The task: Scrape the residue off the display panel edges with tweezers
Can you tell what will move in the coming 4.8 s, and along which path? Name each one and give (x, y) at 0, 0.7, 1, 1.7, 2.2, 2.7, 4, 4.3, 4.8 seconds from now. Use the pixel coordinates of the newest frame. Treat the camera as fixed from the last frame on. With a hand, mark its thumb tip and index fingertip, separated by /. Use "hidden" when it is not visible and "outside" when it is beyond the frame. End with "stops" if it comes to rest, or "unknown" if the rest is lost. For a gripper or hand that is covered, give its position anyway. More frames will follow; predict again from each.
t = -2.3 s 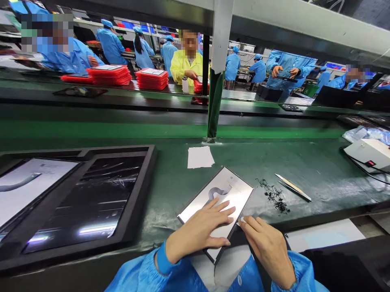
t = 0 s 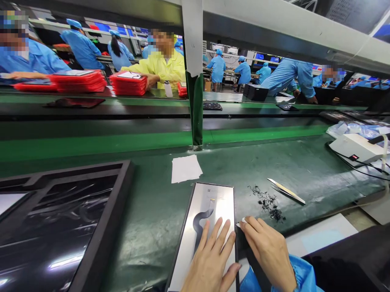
silver-backed display panel with ribbon cable: (207, 232) (206, 234) (207, 233) (207, 232) (207, 232) (211, 228) (211, 227) (212, 227) (215, 227)
small tool wrapped in white cloth: (241, 223) (241, 225) (241, 224) (241, 221) (239, 222) (240, 223) (240, 223) (240, 222) (264, 222)
left hand: (233, 259)/(237, 234) (235, 257)/(236, 232) (234, 257)/(236, 233) (234, 256)/(236, 232) (233, 257)/(236, 233) (243, 265)/(236, 233) (243, 264)/(237, 233) (245, 264)/(236, 232) (260, 278)/(258, 254)
right hand: (246, 228)/(240, 230) (247, 229)/(240, 229) (247, 230)/(240, 229) (247, 229)/(240, 230) (247, 227)/(240, 229) (249, 232)/(241, 225) (249, 231)/(241, 225) (248, 230)/(242, 224) (265, 236)/(260, 225)

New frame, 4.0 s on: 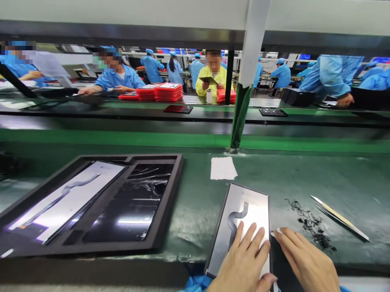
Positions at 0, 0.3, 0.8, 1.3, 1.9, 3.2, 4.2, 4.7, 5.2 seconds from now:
silver-backed display panel with ribbon cable: (243, 228) (244, 228) (248, 228) (250, 227) (249, 226) (249, 222) (248, 221) (244, 220) (243, 219)
small tool wrapped in white cloth: (275, 233) (276, 232) (304, 241) (306, 253) (309, 270) (245, 256) (240, 253) (258, 257) (264, 258)
left hand: (277, 278)/(270, 242) (278, 278)/(269, 242) outside/(297, 273) outside outside (229, 255)/(229, 225) (230, 258)/(233, 230) (236, 260)/(242, 241) (236, 258)/(244, 243)
right hand: (288, 244)/(275, 236) (287, 242)/(278, 235) (306, 257)/(298, 243) unknown

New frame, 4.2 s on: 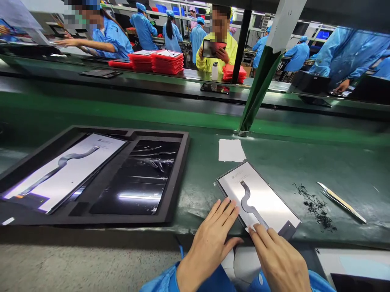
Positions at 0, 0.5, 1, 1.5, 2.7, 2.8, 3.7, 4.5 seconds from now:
small tool wrapped in white cloth: (250, 229) (264, 232) (272, 233) (271, 233) (270, 232) (273, 235) (271, 233) (271, 231)
left hand: (236, 232)/(241, 208) (244, 234)/(250, 218) (244, 232)/(252, 220) stops
right hand: (265, 241)/(249, 232) (275, 248)/(262, 232) (280, 244)/(270, 235) (284, 248)/(269, 232) (286, 247)/(269, 237) (287, 247)/(268, 236) (284, 245)/(268, 234) (288, 247)/(268, 233)

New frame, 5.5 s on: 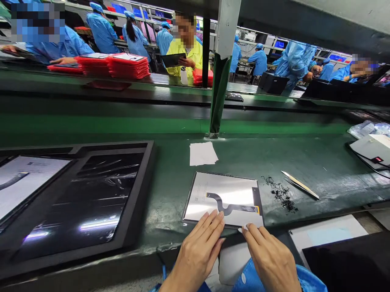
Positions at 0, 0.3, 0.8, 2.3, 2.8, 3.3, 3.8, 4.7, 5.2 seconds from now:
small tool wrapped in white cloth: (243, 229) (241, 227) (242, 227) (261, 224) (260, 220) (258, 217) stops
left hand: (219, 235)/(227, 220) (218, 235)/(227, 220) (218, 236)/(227, 220) (235, 241)/(239, 225) (241, 234)/(246, 220) stops
right hand: (254, 238)/(241, 230) (253, 239)/(241, 230) (253, 237)/(241, 231) (268, 231)/(259, 228) (267, 225)/(258, 225) stops

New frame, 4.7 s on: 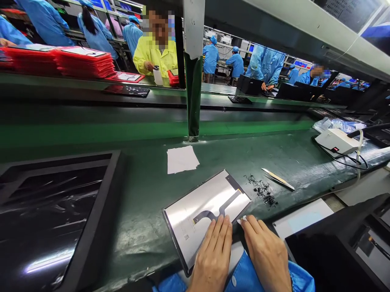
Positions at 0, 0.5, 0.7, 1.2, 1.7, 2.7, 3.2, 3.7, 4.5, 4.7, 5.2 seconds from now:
silver-backed display panel with ribbon cable: (207, 213) (207, 213) (206, 213) (206, 213) (206, 213) (209, 220) (210, 223) stops
small tool wrapped in white cloth: (241, 220) (241, 220) (240, 218) (240, 217) (241, 218) (284, 166) (289, 170) stops
metal tweezers: (279, 182) (279, 182) (279, 182) (279, 182) (279, 182) (270, 176) (281, 194) (245, 243) stops
left hand: (226, 241)/(231, 223) (225, 241)/(231, 224) (224, 241)/(231, 223) (224, 241)/(231, 223) (225, 241)/(231, 224) (223, 250)/(230, 234) (226, 255)/(232, 238) stops
right hand: (249, 224)/(242, 228) (248, 225)/(242, 228) (249, 223)/(242, 228) (249, 223)/(242, 227) (248, 223)/(242, 229) (271, 174)/(269, 176) (279, 199)/(275, 202) (250, 248)/(242, 245) (251, 239)/(243, 241) (250, 237)/(247, 248) (242, 239)/(246, 250)

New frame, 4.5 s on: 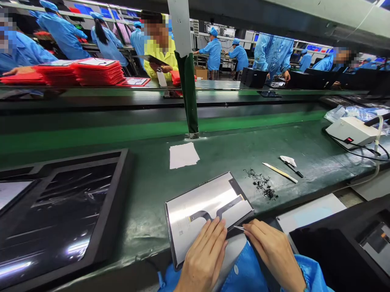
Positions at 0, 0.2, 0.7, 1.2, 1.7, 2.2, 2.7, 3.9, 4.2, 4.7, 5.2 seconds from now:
metal tweezers: (243, 230) (243, 230) (242, 232) (242, 233) (243, 233) (242, 234) (243, 233) (243, 235) (243, 235) (244, 236) (246, 241)
left hand: (221, 241)/(228, 229) (221, 241)/(229, 229) (220, 242)/(228, 230) (221, 241)/(231, 228) (219, 239)/(234, 224) (220, 237)/(230, 219) (220, 237)/(231, 217) stops
right hand: (247, 230)/(241, 232) (246, 228)/(244, 239) (238, 230)/(244, 241) (238, 229)/(243, 241) (243, 232)/(251, 245) (240, 228)/(245, 240) (240, 229)/(249, 241) (243, 233)/(246, 244) (245, 231)/(245, 243) (244, 234)/(244, 245) (246, 233)/(243, 246)

